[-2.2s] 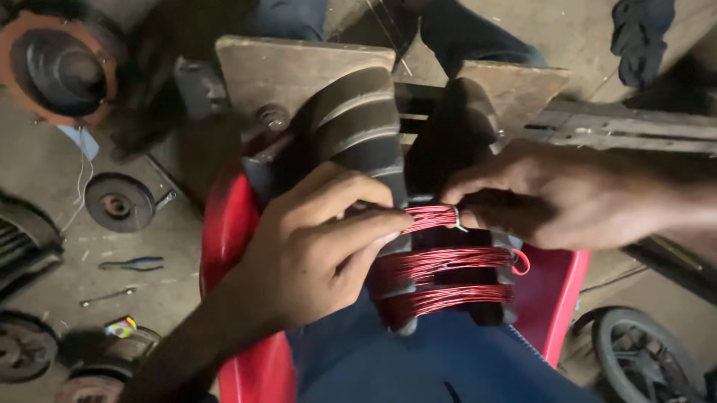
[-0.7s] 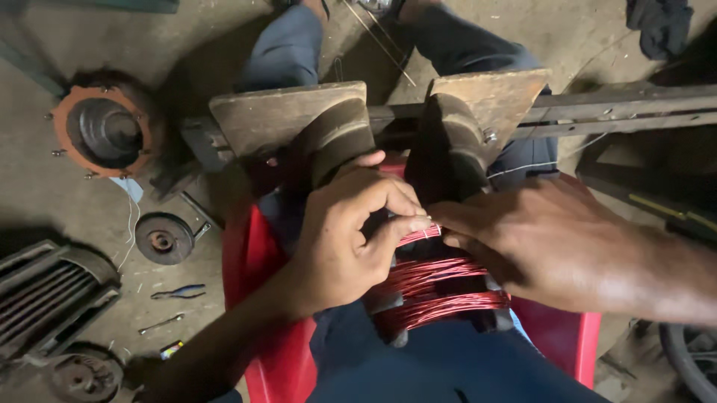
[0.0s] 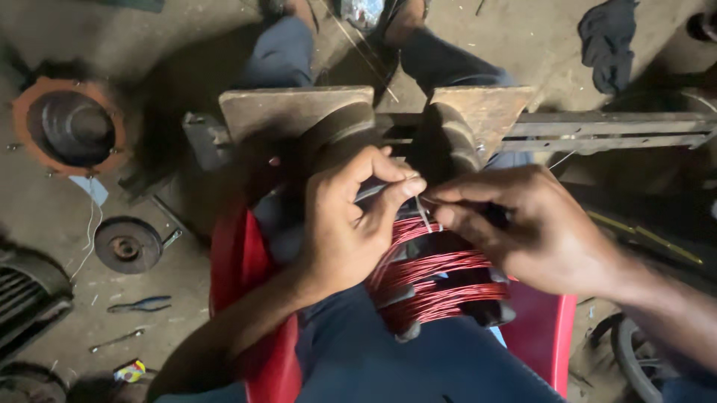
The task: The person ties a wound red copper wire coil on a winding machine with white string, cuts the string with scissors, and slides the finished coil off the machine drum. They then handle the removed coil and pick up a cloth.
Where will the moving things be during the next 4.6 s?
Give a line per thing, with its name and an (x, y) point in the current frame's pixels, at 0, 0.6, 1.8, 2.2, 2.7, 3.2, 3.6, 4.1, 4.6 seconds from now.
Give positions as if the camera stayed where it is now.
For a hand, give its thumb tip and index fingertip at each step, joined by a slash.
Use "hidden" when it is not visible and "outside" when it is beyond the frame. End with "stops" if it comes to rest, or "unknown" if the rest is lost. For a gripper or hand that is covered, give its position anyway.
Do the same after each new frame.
white string: (423, 213) (423, 184) (431, 186) (417, 205) (431, 194) (419, 203) (418, 205) (462, 195) (406, 189)
left hand: (416, 175)/(399, 180) (366, 297)/(336, 265) (344, 246)/(343, 232) (341, 250)/(361, 231) (395, 248)/(413, 220) (388, 235)/(390, 210) (394, 230)/(400, 219) (314, 230)/(313, 219) (297, 179)/(295, 173)
right hand: (454, 227)/(437, 204) (436, 201)/(433, 200) (442, 199)/(443, 192) (439, 219)/(438, 210) (439, 211)/(433, 206) (432, 222)/(429, 211) (431, 224)/(429, 217) (404, 257)/(410, 241) (453, 227)/(467, 197)

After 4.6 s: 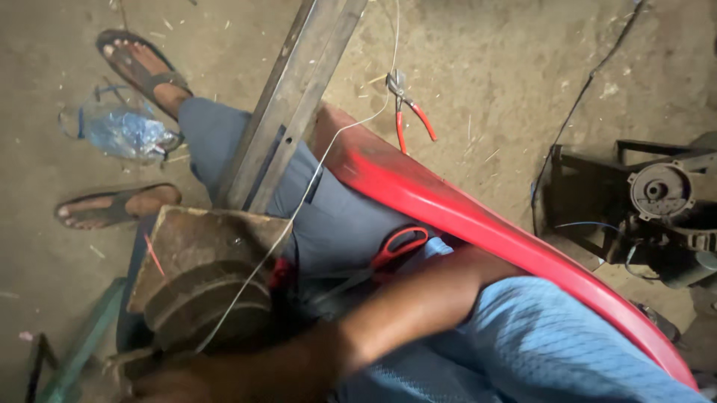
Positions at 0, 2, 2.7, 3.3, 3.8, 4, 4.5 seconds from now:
white string: (289, 229) (220, 255) (140, 382) (126, 391) (126, 391) (131, 394) (135, 395)
red-handled cutting pliers: (406, 106) (433, 115) (441, 218) (361, 249) (407, 259) (446, 231) (296, 385)
left hand: (183, 377)/(181, 371) (204, 391)/(187, 388) outside outside stops
right hand: outside (415, 124)/(423, 135) (483, 247)/(442, 190) (401, 277)/(357, 221) (490, 305)/(403, 233) (498, 247)/(437, 191) (217, 357)/(201, 338)

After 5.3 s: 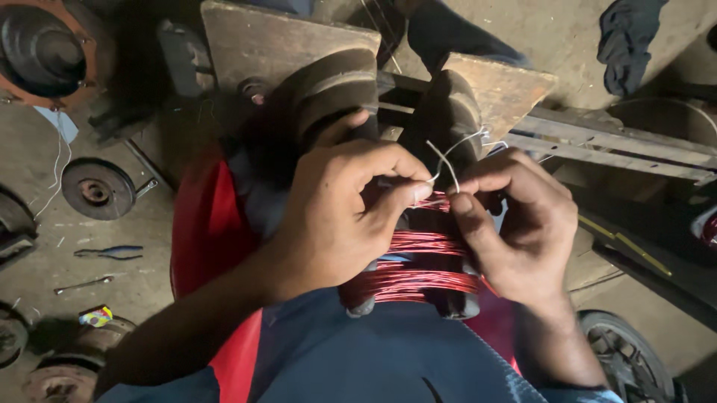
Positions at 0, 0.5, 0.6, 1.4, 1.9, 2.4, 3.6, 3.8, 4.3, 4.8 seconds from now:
white string: (444, 160) (433, 164) (438, 166) (439, 190) (439, 190) (443, 194) (434, 189) (435, 186) (429, 187) (422, 186)
left hand: (426, 185)/(422, 183) (422, 182)/(422, 180) (420, 183)/(419, 182) (429, 186)/(423, 181) (427, 198)/(419, 191) (422, 199)/(419, 197) (418, 195)/(416, 187) (418, 197)/(414, 186) (408, 189)/(399, 184) (405, 187)/(399, 173)
right hand: (457, 196)/(463, 191) (453, 178)/(460, 168) (453, 178)/(461, 171) (455, 197)/(446, 186) (466, 198)/(447, 188) (471, 205)/(466, 201) (456, 195)/(447, 180) (455, 198)/(449, 184) (456, 195)/(445, 182) (440, 193)/(434, 182)

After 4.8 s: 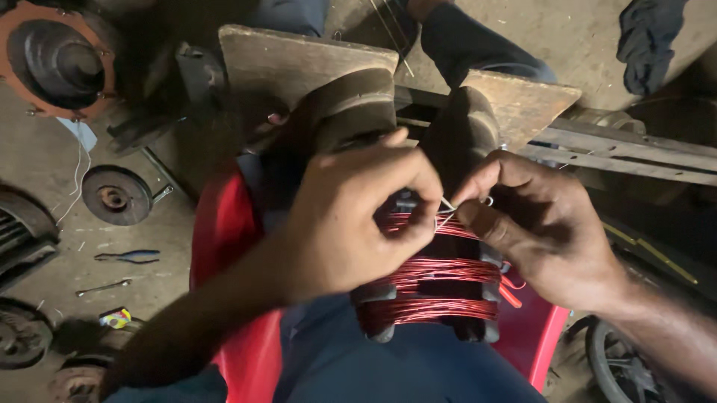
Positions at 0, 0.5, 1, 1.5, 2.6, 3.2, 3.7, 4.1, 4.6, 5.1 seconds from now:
white string: (449, 210) (452, 204) (453, 203) (449, 210) (434, 214) (441, 208) (437, 208) (436, 208) (439, 214) (443, 215)
left hand: (434, 214)/(429, 202) (324, 173)/(323, 152) (329, 264)/(322, 246) (325, 248)/(319, 238) (291, 241)/(289, 231) (323, 216)/(350, 199) (364, 233)/(418, 223) (384, 245)/(429, 225) (412, 233)/(426, 200) (430, 193)/(409, 186)
right hand: (465, 214)/(459, 204) (478, 205)/(471, 201) (483, 205)/(478, 196) (478, 210)/(474, 207) (451, 206)/(449, 205) (458, 205)/(448, 200) (465, 208)/(453, 202) (448, 198)/(437, 191) (450, 207)/(446, 202) (461, 226)/(463, 223)

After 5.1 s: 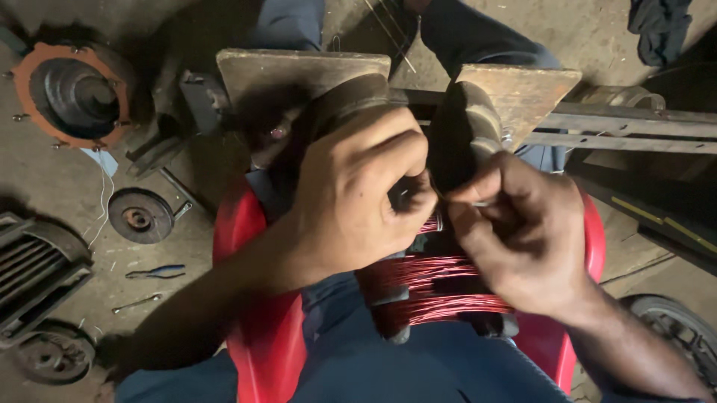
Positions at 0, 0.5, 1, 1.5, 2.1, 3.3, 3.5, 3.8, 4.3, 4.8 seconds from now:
white string: (440, 201) (441, 219) (450, 213) (454, 200) (454, 206) (452, 211) (441, 205) (445, 218) (463, 200) (464, 148)
left hand: (425, 180)/(401, 175) (420, 167)/(399, 169) (447, 202)/(448, 198) (457, 203)/(450, 177) (443, 224)/(432, 213) (444, 201)/(432, 190) (427, 177)/(411, 167) (431, 175)/(418, 165) (452, 215)/(438, 190) (419, 198)/(424, 186)
right hand: (462, 212)/(463, 208) (484, 269)/(483, 258) (485, 214)/(458, 204) (473, 227)/(464, 225) (490, 220)/(486, 199) (492, 221)/(472, 215) (505, 248)/(478, 226) (532, 269)/(482, 241) (476, 191)/(470, 179) (593, 303)/(572, 248)

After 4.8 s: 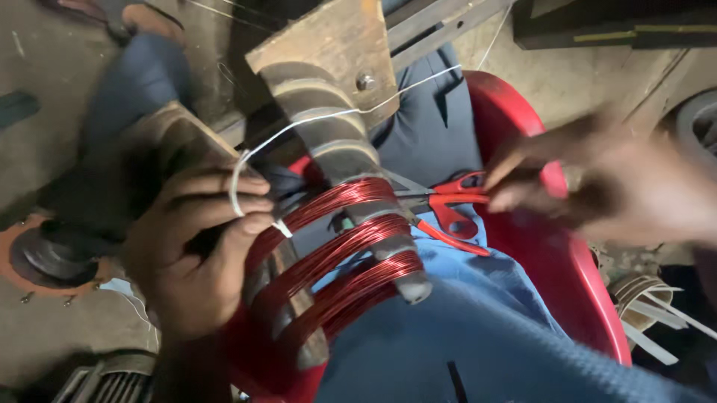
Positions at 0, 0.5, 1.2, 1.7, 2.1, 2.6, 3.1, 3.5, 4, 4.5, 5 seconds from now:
white string: (274, 135) (270, 145) (253, 159) (251, 161) (240, 162) (231, 165) (223, 167) (216, 175) (216, 174) (198, 154) (239, 163)
red-handled scissors: (446, 197) (442, 198) (521, 219) (558, 152) (604, 67) (550, 25) (489, 132) (410, 162) (365, 161) (531, 80) (478, 219)
left hand: (267, 210)/(255, 201) (261, 212)/(251, 207) (268, 205)/(257, 205) (258, 199)/(247, 197) (243, 195)/(239, 198) (239, 195)/(233, 194) (229, 197)/(225, 199) (223, 200)/(220, 201) (217, 201)/(221, 204) (192, 181)/(200, 171) (235, 205)/(225, 200)
right hand: (510, 200)/(462, 154) (490, 205)/(468, 178) (535, 232)/(538, 169) (521, 212)/(505, 138) (540, 184)/(505, 107) (531, 153)/(473, 78) (523, 193)/(448, 122) (503, 198)/(405, 137) (472, 178)/(358, 130) (514, 151)/(428, 129) (496, 237)/(476, 199)

